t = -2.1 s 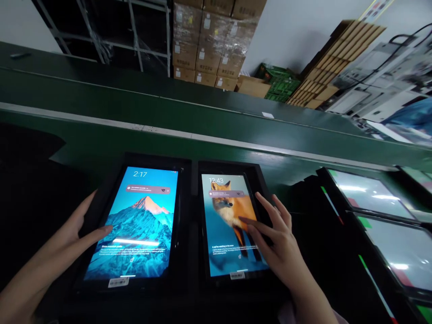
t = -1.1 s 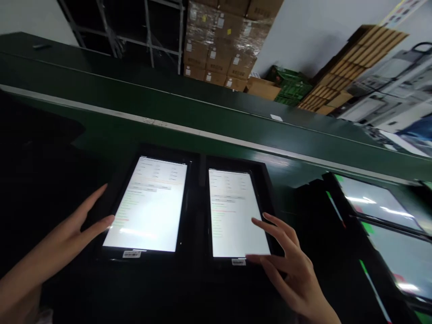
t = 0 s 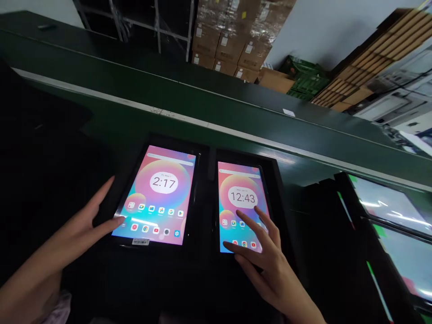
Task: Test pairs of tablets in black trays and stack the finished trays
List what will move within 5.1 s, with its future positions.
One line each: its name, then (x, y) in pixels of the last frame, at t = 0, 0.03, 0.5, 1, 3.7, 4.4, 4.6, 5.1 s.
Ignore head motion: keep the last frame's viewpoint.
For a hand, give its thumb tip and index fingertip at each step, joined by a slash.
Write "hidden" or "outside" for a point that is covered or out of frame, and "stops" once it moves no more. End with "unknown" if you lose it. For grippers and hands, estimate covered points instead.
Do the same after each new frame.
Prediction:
black tray holding two tablets: (205, 203) (205, 203) (205, 203) (205, 203) (205, 203) (201, 204) (204, 204) (215, 210)
right hand: (240, 253)/(225, 245) (240, 253)/(226, 245) (253, 251)/(236, 245) (251, 252)/(235, 249) (274, 192)/(257, 191) (285, 200)/(280, 203) (291, 202)/(285, 210) (207, 195)/(199, 195)

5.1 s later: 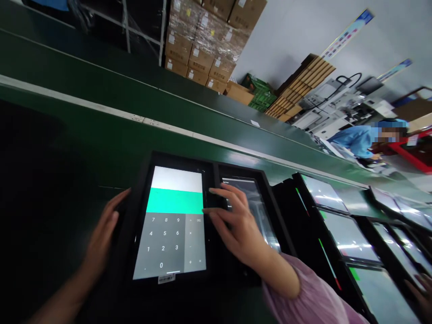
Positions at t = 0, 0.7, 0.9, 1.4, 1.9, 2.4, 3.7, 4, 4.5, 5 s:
left hand: (119, 207)/(128, 194) (114, 228)/(133, 206) (115, 240)/(144, 217) (130, 235)/(156, 218) (125, 239)/(150, 213) (118, 223)/(135, 198) (164, 178)/(144, 151) (164, 172)/(146, 150) (163, 170)/(145, 151) (154, 175)/(144, 153)
right hand: (220, 210)/(209, 211) (200, 209)/(189, 206) (205, 209)/(195, 210) (195, 221)/(182, 216) (202, 211)/(191, 205) (210, 206)/(197, 201) (261, 196)/(247, 196) (259, 195)/(246, 197) (244, 207)/(232, 209) (254, 201)/(245, 205)

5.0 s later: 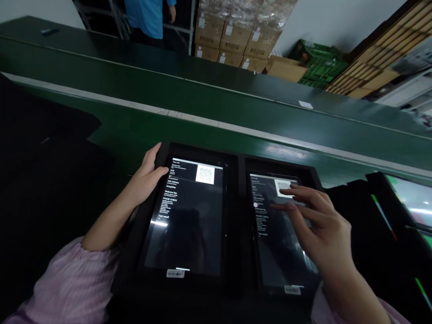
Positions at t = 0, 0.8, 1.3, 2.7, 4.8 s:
left hand: (166, 165)/(159, 143) (172, 163)/(163, 141) (176, 161)/(163, 140) (175, 173)/(162, 140) unknown
right hand: (287, 205)/(273, 208) (277, 201)/(271, 189) (285, 199)/(272, 194) (291, 200)/(273, 202) unknown

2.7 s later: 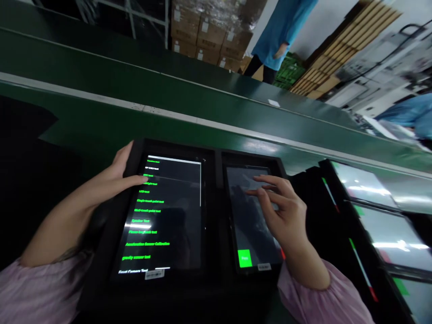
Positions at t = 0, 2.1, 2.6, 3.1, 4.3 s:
black tray holding two tablets: hidden hidden outside (208, 212) (226, 216)

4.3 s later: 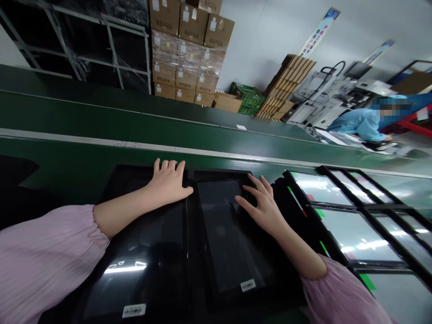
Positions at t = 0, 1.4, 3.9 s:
left hand: (190, 187)/(182, 162) (122, 224)/(98, 183) (117, 301)/(92, 228)
right hand: (235, 197)/(239, 189) (247, 204)/(238, 194) (256, 287)/(234, 287)

